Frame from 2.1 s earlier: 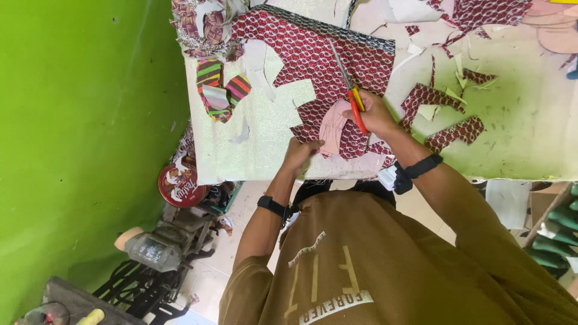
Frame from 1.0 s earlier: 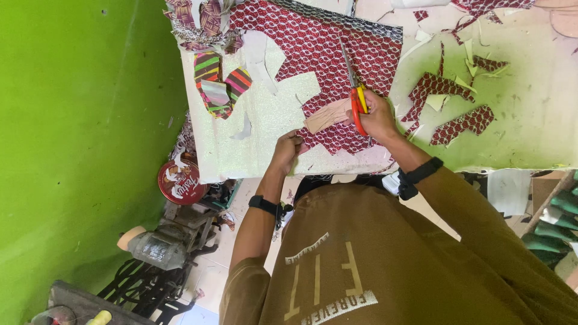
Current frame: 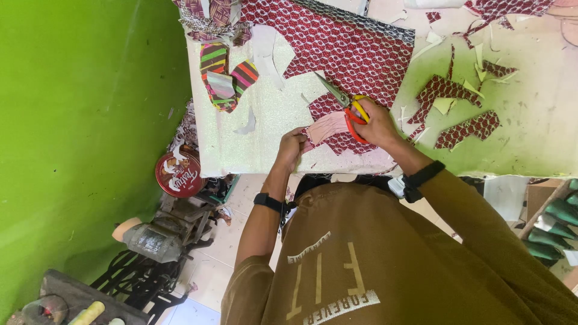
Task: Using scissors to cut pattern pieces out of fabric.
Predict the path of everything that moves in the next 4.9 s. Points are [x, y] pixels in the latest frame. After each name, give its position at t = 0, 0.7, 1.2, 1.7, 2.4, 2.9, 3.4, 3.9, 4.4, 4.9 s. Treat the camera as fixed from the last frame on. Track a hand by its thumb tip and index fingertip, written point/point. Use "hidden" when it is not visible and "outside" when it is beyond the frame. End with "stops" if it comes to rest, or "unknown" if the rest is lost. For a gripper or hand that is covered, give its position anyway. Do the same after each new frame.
scissors with red and yellow handles: [347, 104] [341, 109] [342, 107] [341, 107] [344, 106] [345, 107] [344, 104] [342, 102] [341, 103] [419, 103]
pink paper pattern template: [326, 127] [325, 131] [324, 131] [324, 132] [325, 133] [329, 131] [329, 129] [328, 128] [327, 129] [349, 127]
left hand: [304, 136]/[312, 129] [303, 138]/[310, 130] [303, 137]/[311, 130] [312, 135]/[313, 130] [317, 138]/[313, 131] [325, 134]/[319, 133] [331, 133]/[322, 130] [329, 131]/[325, 127] [327, 132]/[328, 127] [339, 132]/[340, 128]
right hand: [350, 122]/[354, 108] [346, 125]/[348, 107] [346, 126]/[349, 108] [346, 126]/[348, 109] [348, 127]/[349, 108] [350, 125]/[354, 107] [349, 122]/[353, 98] [348, 120]/[350, 101] [348, 122]/[349, 104] [409, 121]/[408, 119]

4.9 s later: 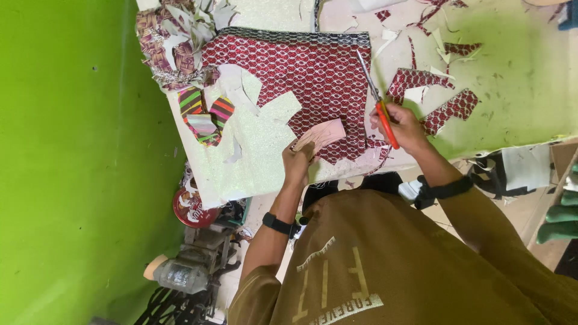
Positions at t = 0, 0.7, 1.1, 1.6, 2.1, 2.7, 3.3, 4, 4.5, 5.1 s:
scissors with red and yellow handles: [378, 101] [443, 127] [407, 151] [386, 147] [387, 153] [386, 145] [401, 147] [397, 156] stops
pink paper pattern template: [321, 135] [357, 62] [393, 53] [379, 80] [379, 78] [378, 80] [387, 84] [388, 82] [384, 85] [379, 90]
large red patterned fabric: [305, 81] [328, 57] [359, 49] [346, 58] [348, 56] [343, 53] [350, 58] [344, 66] [341, 67] [336, 68]
left hand: [312, 142]/[313, 138] [347, 85]/[324, 74] [384, 77]/[352, 72] [374, 99]/[348, 97] [374, 97]/[348, 96] [374, 100]/[350, 100] [387, 103]/[370, 103] [385, 101]/[367, 110] [380, 104]/[364, 112] [376, 108]/[361, 116]
right hand: [373, 119]/[373, 117] [437, 147]/[411, 141] [403, 169]/[388, 163] [384, 158]/[373, 167] [385, 166]/[372, 174] [383, 155]/[372, 167] [404, 160]/[383, 163] [404, 169]/[376, 172] [402, 168]/[376, 174] [393, 169]/[381, 183]

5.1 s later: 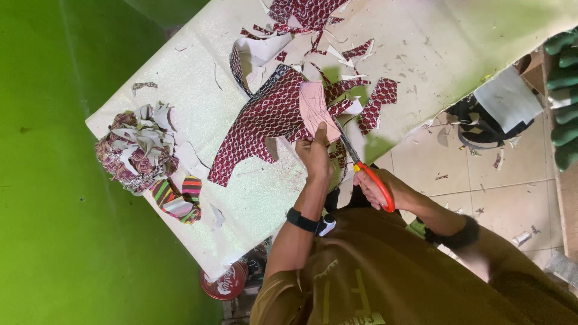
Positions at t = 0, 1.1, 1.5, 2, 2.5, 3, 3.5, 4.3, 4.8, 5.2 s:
scissors with red and yellow handles: [357, 162] [355, 157] [353, 156] [354, 157] [364, 160] [377, 163] stops
pink paper pattern template: [316, 111] [320, 114] [318, 115] [321, 118] [325, 121] [340, 132] [343, 134] [348, 135] stops
large red patterned fabric: [272, 112] [273, 115] [273, 114] [274, 116] [280, 116] [294, 119] [296, 118] [298, 120] stops
left hand: [321, 126]/[313, 138] [324, 129]/[313, 142] [323, 130]/[314, 143] [326, 132]/[324, 140] [330, 136]/[331, 134] [345, 145]/[347, 145] [348, 147]/[345, 152] [352, 149]/[353, 147] stops
right hand: [360, 172]/[359, 188] [359, 171]/[358, 183] [356, 170]/[356, 183] [356, 169]/[362, 185] [368, 165]/[362, 187] [384, 170]/[375, 190] [385, 166]/[374, 188] stops

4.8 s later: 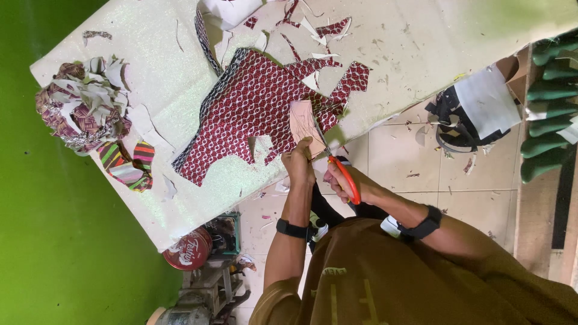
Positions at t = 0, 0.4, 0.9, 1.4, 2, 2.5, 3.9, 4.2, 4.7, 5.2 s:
scissors with red and yellow handles: [330, 155] [329, 154] [330, 154] [342, 162] [348, 112] [340, 116] [336, 129] [341, 132] [358, 143] [376, 178]
pink paper pattern template: [304, 126] [306, 126] [308, 128] [307, 128] [310, 125] [316, 136] [322, 146] [324, 148] [323, 147] [303, 132]
large red patterned fabric: [254, 105] [255, 106] [256, 108] [257, 110] [262, 114] [266, 120] [272, 125] [274, 124] [280, 128] [278, 100]
left hand: [309, 141]/[308, 142] [311, 141]/[311, 141] [311, 142]/[311, 142] [309, 141]/[310, 138] [315, 141]/[316, 136] [316, 147]/[319, 144] [319, 143]/[316, 144] [320, 144]/[319, 144] [319, 143]/[317, 142] [298, 128]/[297, 125]
right hand: [332, 164]/[327, 182] [331, 161]/[327, 182] [330, 160]/[328, 179] [349, 169]/[343, 189] [328, 140]/[340, 137] [327, 148]/[337, 140] [331, 160]/[336, 150] [332, 161]/[338, 153] [354, 162]/[354, 163] [386, 194]/[374, 195]

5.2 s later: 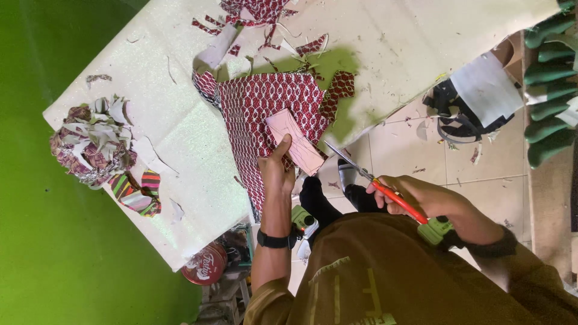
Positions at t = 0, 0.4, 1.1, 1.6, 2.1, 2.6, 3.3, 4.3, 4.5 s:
scissors with red and yellow handles: [370, 178] [352, 176] [304, 162] [292, 166] [289, 180] [290, 186] [300, 187] [299, 186] [296, 183]
pink paper pattern template: [294, 141] [273, 137] [247, 147] [251, 146] [255, 154] [263, 160] [270, 167] stops
large red patterned fabric: [267, 113] [242, 93] [204, 110] [200, 110] [203, 121] [208, 129] [223, 136] [230, 135] [230, 132]
left hand: [288, 137]/[288, 134] [263, 133]/[254, 118] [235, 147]/[237, 140] [240, 146]/[255, 167] [243, 154]/[260, 173] [252, 160]/[266, 174] [257, 167]/[265, 162] [260, 168]/[261, 157] [261, 168]/[261, 156]
right hand: [382, 192]/[371, 194] [374, 215]/[349, 193] [313, 179]/[309, 178] [299, 200]/[293, 182] [306, 222]/[298, 197] [306, 228]/[306, 208] [302, 219]/[317, 209] [297, 222]/[296, 201] [296, 221]/[288, 196]

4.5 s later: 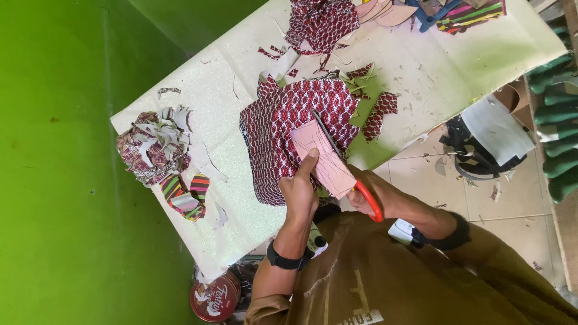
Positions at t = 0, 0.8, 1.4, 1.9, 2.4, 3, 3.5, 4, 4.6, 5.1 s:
scissors with red and yellow handles: [347, 168] [340, 159] [374, 161] [355, 110] [367, 99] [369, 96] [347, 83] [341, 101] [340, 121] [342, 178]
pink paper pattern template: [322, 158] [319, 158] [305, 155] [321, 167] [319, 171] [314, 156] [281, 128] [267, 144] [264, 147] [261, 147]
large red patterned fabric: [290, 123] [287, 122] [276, 113] [295, 119] [297, 124] [304, 113] [309, 94] [294, 108] [294, 111] [295, 117]
left hand: [314, 156]/[312, 148] [311, 154]/[312, 149] [296, 149]/[293, 140] [314, 159]/[314, 156] [315, 162]/[314, 162] [303, 148]/[306, 140] [300, 170]/[294, 140] [282, 131]/[289, 128] [277, 134]/[272, 128] [275, 133]/[277, 131]
right hand: [351, 195]/[333, 186] [341, 193]/[331, 183] [393, 207]/[371, 184] [333, 143]/[343, 133] [336, 142]/[348, 127] [331, 130]/[346, 120] [304, 105]/[322, 101] [293, 124]/[306, 122] [328, 138]/[324, 145] [352, 206]/[349, 193]

